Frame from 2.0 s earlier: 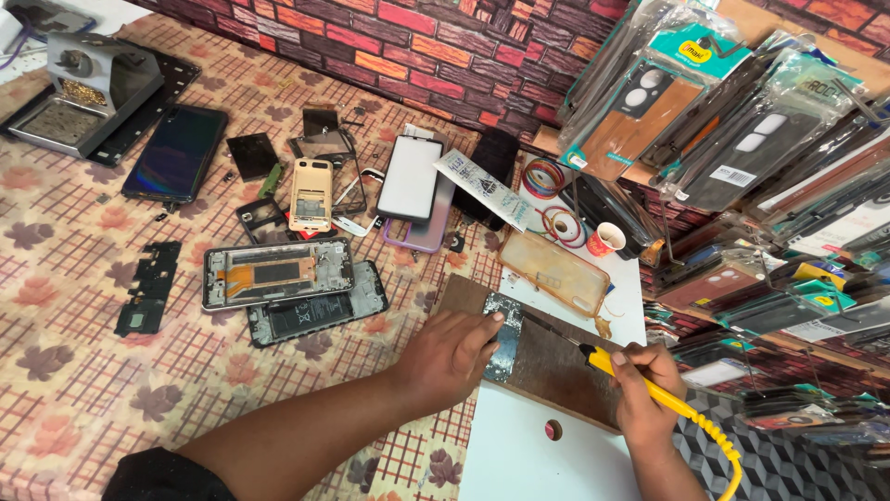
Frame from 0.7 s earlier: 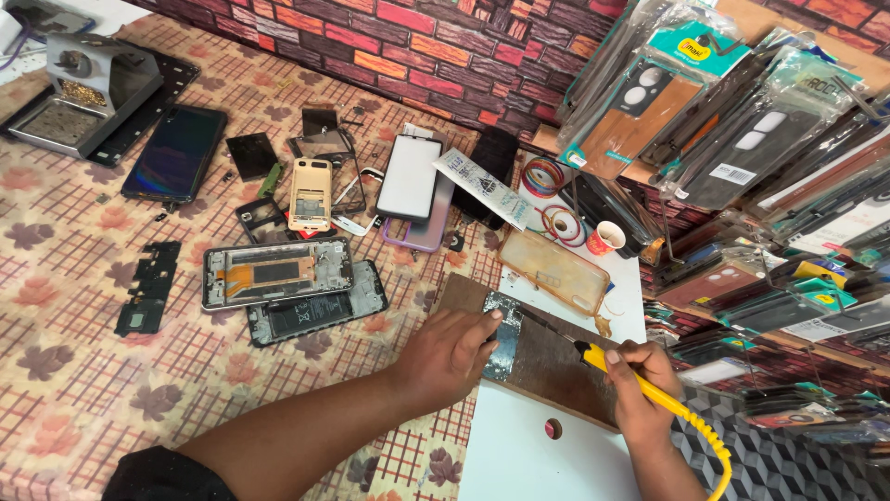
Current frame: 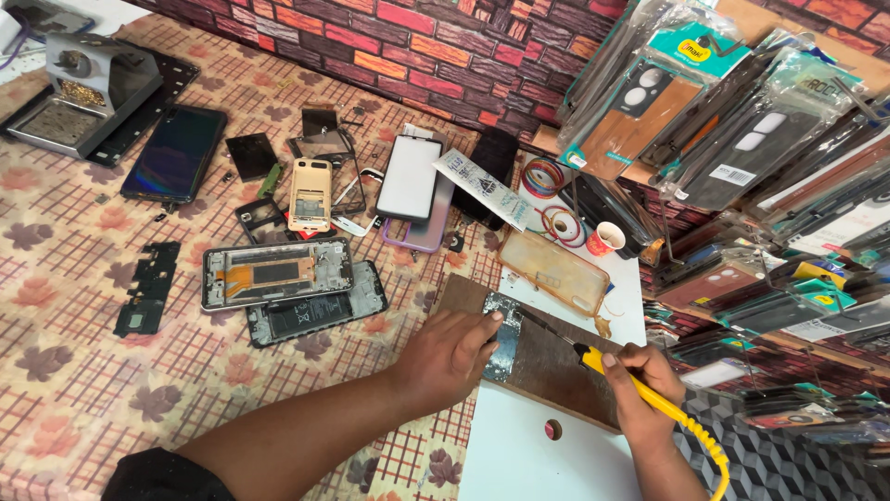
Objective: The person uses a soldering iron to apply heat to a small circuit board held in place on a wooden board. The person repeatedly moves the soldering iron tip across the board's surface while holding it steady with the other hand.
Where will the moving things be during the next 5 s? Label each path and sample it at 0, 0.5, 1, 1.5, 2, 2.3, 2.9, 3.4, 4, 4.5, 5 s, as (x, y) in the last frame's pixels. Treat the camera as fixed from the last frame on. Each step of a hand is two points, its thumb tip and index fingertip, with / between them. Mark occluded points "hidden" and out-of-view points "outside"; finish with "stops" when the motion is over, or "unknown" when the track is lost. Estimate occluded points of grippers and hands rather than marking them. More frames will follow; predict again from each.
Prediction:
yellow soldering iron: (601, 363) (598, 356) (597, 358) (604, 362) (601, 360) (600, 364) (586, 314) (599, 278) stops
left hand: (496, 347)/(496, 316) (497, 348)/(496, 315) (496, 347)/(495, 315) (496, 346)/(496, 315) (496, 347)/(495, 315) (496, 347)/(495, 314) (493, 344)/(490, 313) (493, 345)/(484, 310) (487, 344)/(474, 306) (487, 340)/(478, 303) (486, 340)/(482, 305)
right hand: (609, 361)/(620, 368) (608, 357)/(617, 362) (605, 360)/(614, 365) (614, 359)/(624, 365) (610, 360)/(621, 367) (607, 363)/(617, 372) (573, 304)/(592, 308) (599, 261)/(619, 272) (605, 252)/(615, 262) stops

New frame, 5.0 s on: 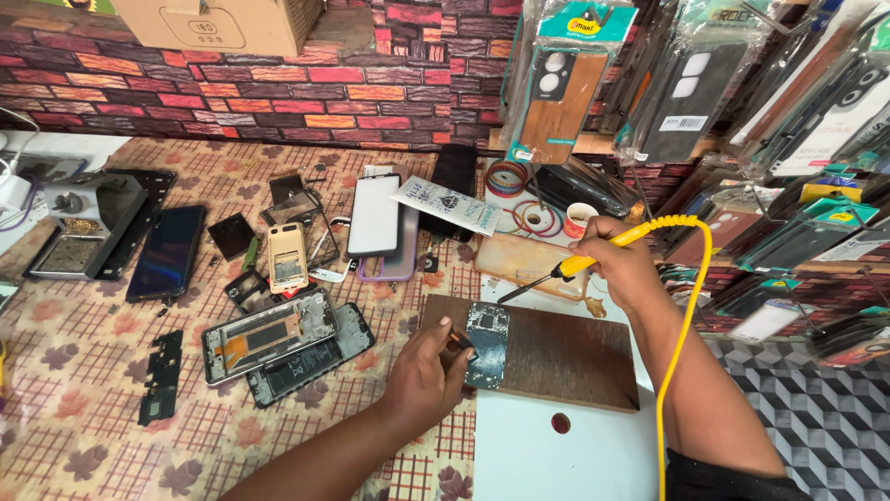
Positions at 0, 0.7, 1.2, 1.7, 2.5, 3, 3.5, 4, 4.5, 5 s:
yellow soldering iron: (574, 264) (572, 274) (566, 283) (571, 268) (567, 277) (565, 283) (569, 277) (562, 277) stops
right hand: (576, 246)/(591, 252) (570, 256)/(588, 264) (565, 263)/(584, 273) (572, 250)/(589, 258) (567, 258)/(587, 268) (566, 266)/(584, 275) (575, 259)/(592, 270) (564, 260)/(583, 270) (566, 257)/(584, 269) (559, 260)/(576, 270)

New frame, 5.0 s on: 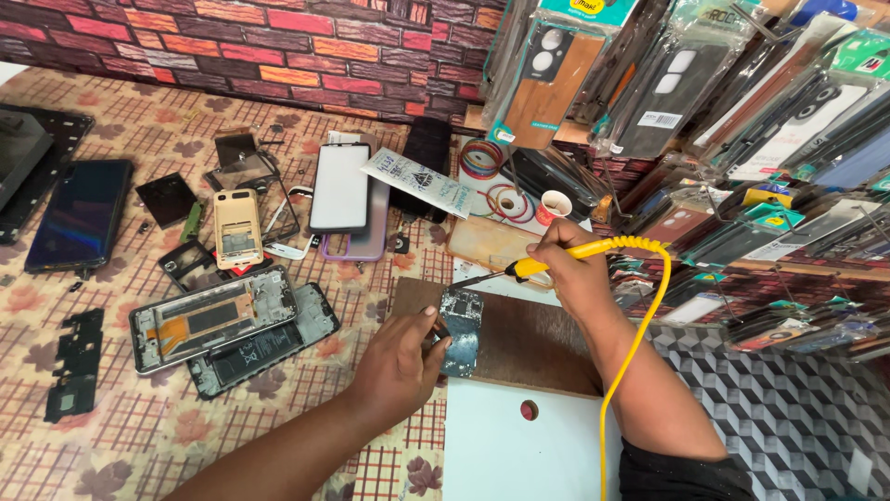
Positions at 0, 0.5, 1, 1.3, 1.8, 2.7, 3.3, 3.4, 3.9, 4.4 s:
small orange and black hand tool: (441, 328) (441, 329) (441, 329) (441, 328) (440, 329) (439, 329) (440, 330) (439, 329) (438, 330) (452, 351)
left hand: (447, 344)/(431, 313) (448, 343)/(429, 313) (449, 343)/(431, 314) (448, 343)/(430, 314) (448, 343)/(429, 314) (447, 344)/(429, 313) (447, 344)/(430, 316) (448, 344)/(430, 316) (447, 344)/(429, 315) (460, 364)/(443, 336)

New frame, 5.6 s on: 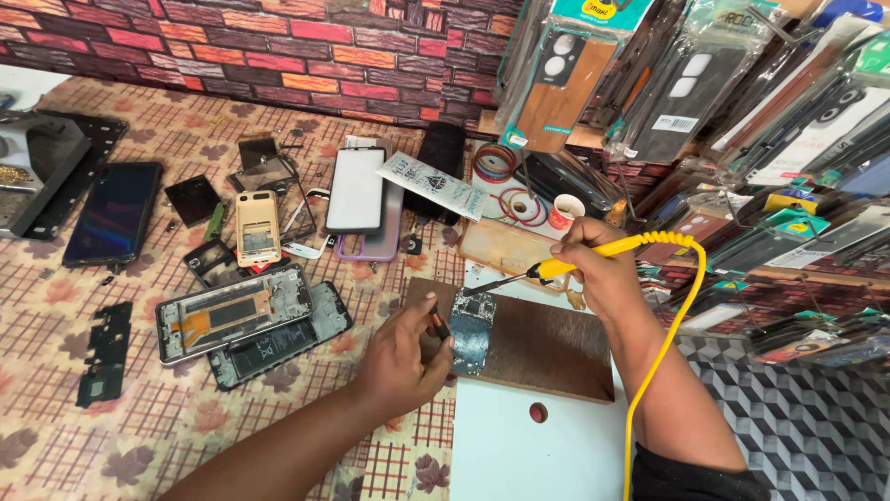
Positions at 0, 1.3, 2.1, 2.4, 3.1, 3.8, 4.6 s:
right hand: (559, 249)/(572, 256) (544, 267)/(565, 273) (556, 256)/(570, 260) (552, 256)/(565, 262) (548, 261)/(567, 267) (553, 249)/(568, 256) (546, 258)/(563, 267)

